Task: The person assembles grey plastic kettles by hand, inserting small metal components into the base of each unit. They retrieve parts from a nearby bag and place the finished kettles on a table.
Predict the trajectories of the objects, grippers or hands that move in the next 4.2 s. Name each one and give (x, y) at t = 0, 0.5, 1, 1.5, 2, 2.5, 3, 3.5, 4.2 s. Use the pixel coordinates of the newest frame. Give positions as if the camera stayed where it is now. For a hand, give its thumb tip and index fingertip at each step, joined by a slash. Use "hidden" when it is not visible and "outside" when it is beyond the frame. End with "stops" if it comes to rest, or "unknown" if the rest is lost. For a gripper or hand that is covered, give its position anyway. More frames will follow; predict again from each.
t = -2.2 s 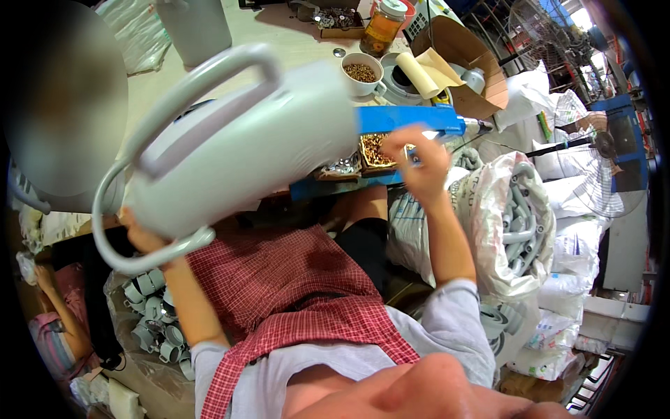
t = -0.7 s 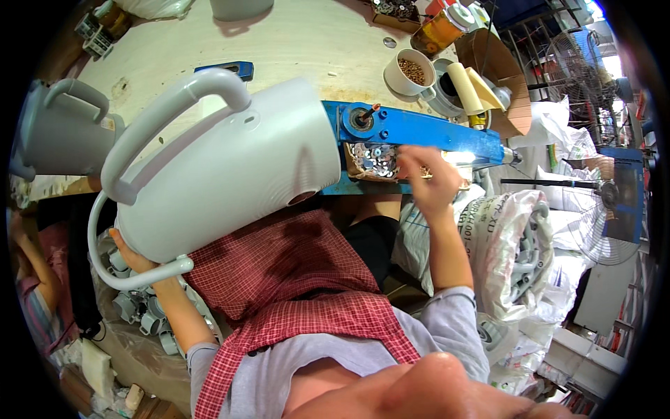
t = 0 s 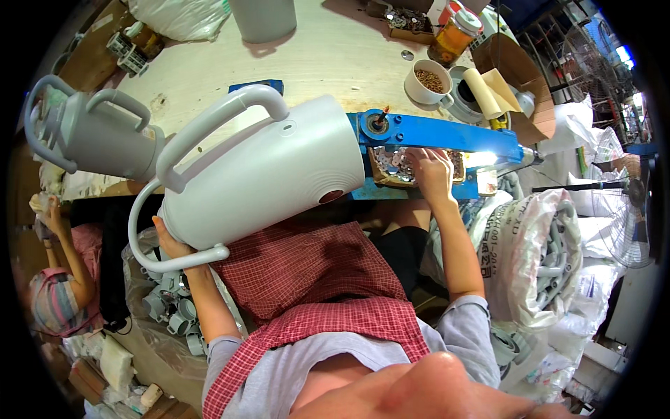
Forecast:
grey plastic kettle: (262, 173) (273, 180) (279, 170) (326, 143) (321, 158) (318, 151) (319, 154) (292, 145) (233, 188)
left hand: (154, 219)/(171, 202) (153, 219)/(177, 204) (151, 208)/(172, 190) (187, 163)/(212, 147) (191, 165)/(216, 162) (188, 154)/(216, 156) (183, 161)/(197, 157) (215, 147)/(229, 142) (162, 212)/(179, 202)
right hand: (410, 154)/(411, 150) (408, 117)/(412, 111) (405, 129)/(404, 117) (426, 163)/(447, 132) (414, 111)/(423, 69) (388, 110)/(381, 72) (385, 116)/(385, 82) (365, 113)/(372, 83) (484, 348)/(500, 335)

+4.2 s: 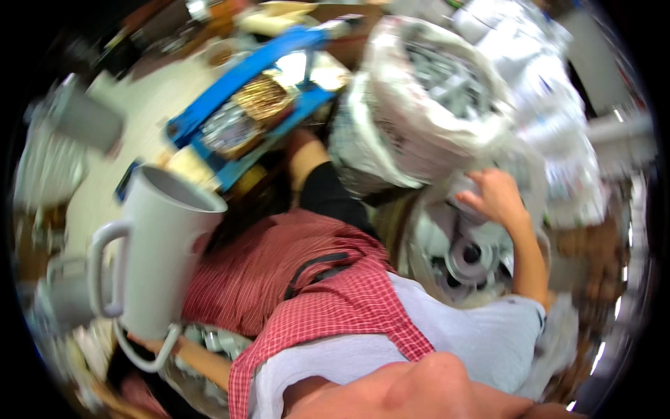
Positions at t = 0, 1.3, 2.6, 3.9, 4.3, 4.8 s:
grey plastic kettle: (162, 257) (204, 314) (213, 278) (207, 295) (241, 337) (212, 340)
round grey kettle base: (468, 195) (224, 199) (232, 165) (232, 195) (267, 242) (291, 285)
left hand: (134, 312)/(140, 297) (200, 405)/(194, 386) (193, 364)/(193, 352) (192, 375)/(191, 362) outside/(204, 417) (152, 378)/(154, 367)
right hand: (462, 202)/(466, 178) (212, 256)/(188, 221) (248, 259)/(207, 226) (189, 209)/(167, 204) (214, 253)/(223, 256) (163, 231)/(159, 221)

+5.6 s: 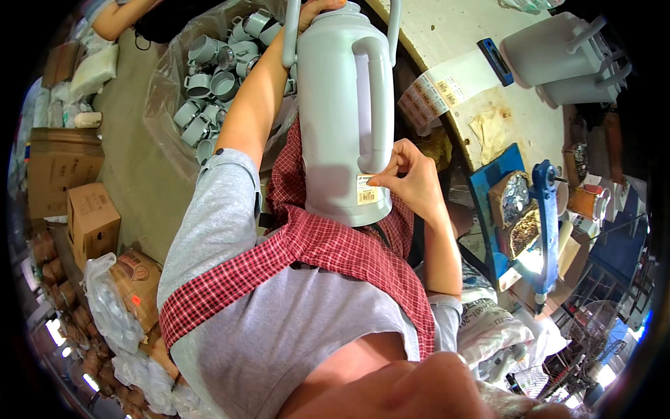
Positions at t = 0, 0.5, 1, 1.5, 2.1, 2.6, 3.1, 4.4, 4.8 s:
grey plastic kettle: (343, 115) (343, 116) (345, 115) outside outside stops
grey plastic kettle: (552, 50) (552, 50) (552, 50) (552, 50) (565, 70) (404, 142) (419, 148) (394, 97) (400, 98)
round grey kettle base: (349, 213) (350, 213) (350, 215) (382, 37) outside hidden hidden hidden hidden
small barcode sticker: (367, 190) (366, 192) (365, 186) (420, 17) hidden hidden hidden hidden hidden
small brass rivet: hidden hidden hidden hidden hidden hidden (512, 233) (548, 182) (548, 182)
right hand: (374, 179)/(383, 161) (372, 180)/(382, 157) (367, 190)/(392, 153) (601, 65)/(614, 63) unknown

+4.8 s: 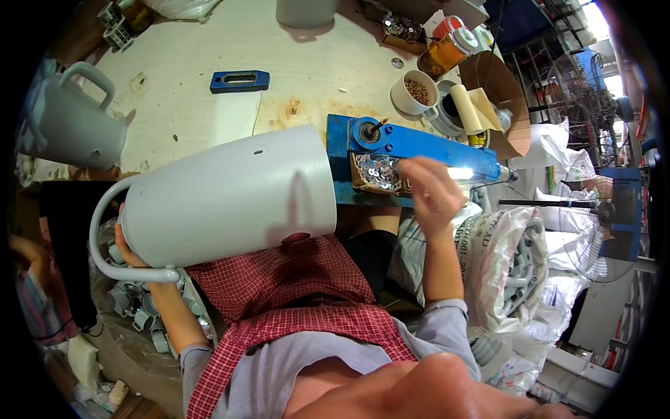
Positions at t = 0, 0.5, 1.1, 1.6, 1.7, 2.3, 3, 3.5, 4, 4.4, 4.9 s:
grey plastic kettle: (230, 197) (236, 184) (397, 156) (393, 162) (381, 157) (365, 138) (413, 152) (400, 153) (395, 152) (397, 149) (401, 148)
grey plastic side handle: hidden hidden hidden hidden hidden (521, 248) (502, 157) (441, 124) (421, 122) stops
small silver washer: (399, 168) (385, 124) hidden hidden hidden hidden hidden hidden hidden hidden hidden
left hand: (116, 227)/(129, 201) (119, 219)/(130, 192) (294, 147)/(286, 110) (304, 143)/(294, 111) (294, 145)/(290, 116) (265, 123)/(262, 110) (332, 166)/(324, 135) (342, 176)/(331, 135) (341, 179)/(333, 133) (343, 175)/(331, 127) (346, 177)/(330, 133)
right hand: (405, 172)/(405, 162) (388, 143)/(404, 118) (476, 200)/(481, 190) (465, 200)/(472, 191) (456, 199)/(462, 191) (517, 220)/(517, 220) (490, 167)/(501, 135) (447, 120)/(460, 78) (423, 136)/(408, 106) (419, 138)/(403, 108) (418, 139)/(401, 109)

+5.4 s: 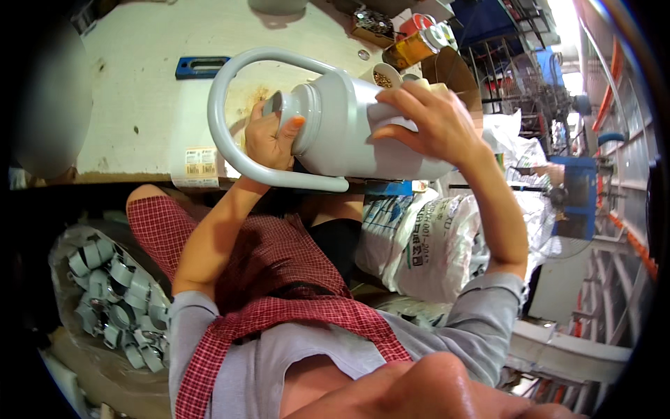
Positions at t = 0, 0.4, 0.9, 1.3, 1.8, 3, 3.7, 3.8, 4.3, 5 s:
grey plastic kettle: (361, 131) (300, 128) (197, 154) (203, 166) (206, 171) (227, 172) (294, 139) (293, 144) (278, 138) (282, 142)
grey plastic side handle: (403, 113) (329, 51) (114, 70) (122, 93) (122, 91) (151, 92) (269, 68) (268, 65) (282, 53) (303, 74)
small brass rivet: hidden hidden hidden (380, 131) (358, 117) hidden (358, 124) (358, 124) hidden hidden
left hand: (304, 118)/(301, 133) (160, 129)/(176, 131) (77, 228)/(90, 198) (80, 237)/(94, 213) (83, 235)/(97, 209) (89, 228)/(107, 200) (127, 155)/(155, 143) (130, 154)/(160, 150) (121, 153)/(147, 154) (124, 142)/(151, 149)
right hand: (382, 127)/(388, 101) (407, 116)/(423, 99) (383, 168)/(382, 164) (383, 139)/(384, 131) (367, 120)/(366, 116) (376, 123)/(383, 109) (389, 164)/(406, 141) (389, 164)/(407, 143) (368, 72)/(370, 41) (366, 112)/(365, 85)

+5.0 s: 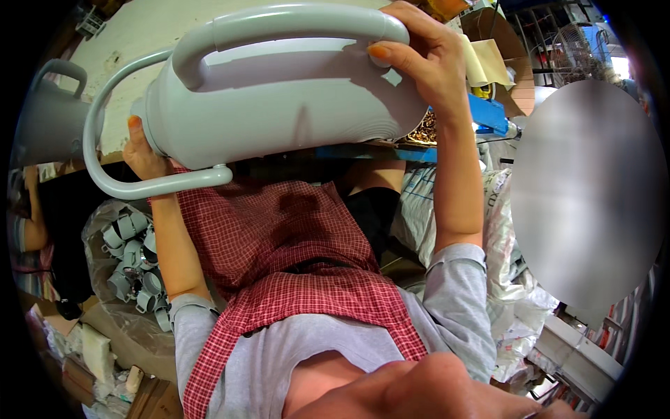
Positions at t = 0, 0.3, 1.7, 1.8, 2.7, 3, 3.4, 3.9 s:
grey plastic kettle: (283, 100) (277, 105) (223, 189) (223, 196) (202, 268) (177, 283) (168, 269) (219, 235)
round grey kettle base: hidden hidden (453, 326) (455, 304) (292, 178) (256, 189) (264, 294) (299, 275)
small barcode sticker: hidden hidden hidden hidden hidden hidden (216, 111) (300, 271)
grey plastic side handle: (288, 23) (292, 27) (155, 140) (152, 149) (251, 281) (241, 289) (222, 304) (211, 209)
left hand: (131, 123)/(159, 125) (127, 127)/(156, 127) (118, 233)/(134, 207) (122, 242)/(136, 213) (153, 359)/(143, 323) (128, 359)/(121, 328) (88, 275)/(100, 244) (117, 199)/(132, 189)
right hand: (370, 55)/(368, 26) (368, 59)/(372, 22) (451, 322)/(465, 309) (447, 301)/(461, 287) (279, 160)/(275, 163) (248, 190)/(249, 175) (222, 116)/(225, 103) (300, 263)/(268, 235)

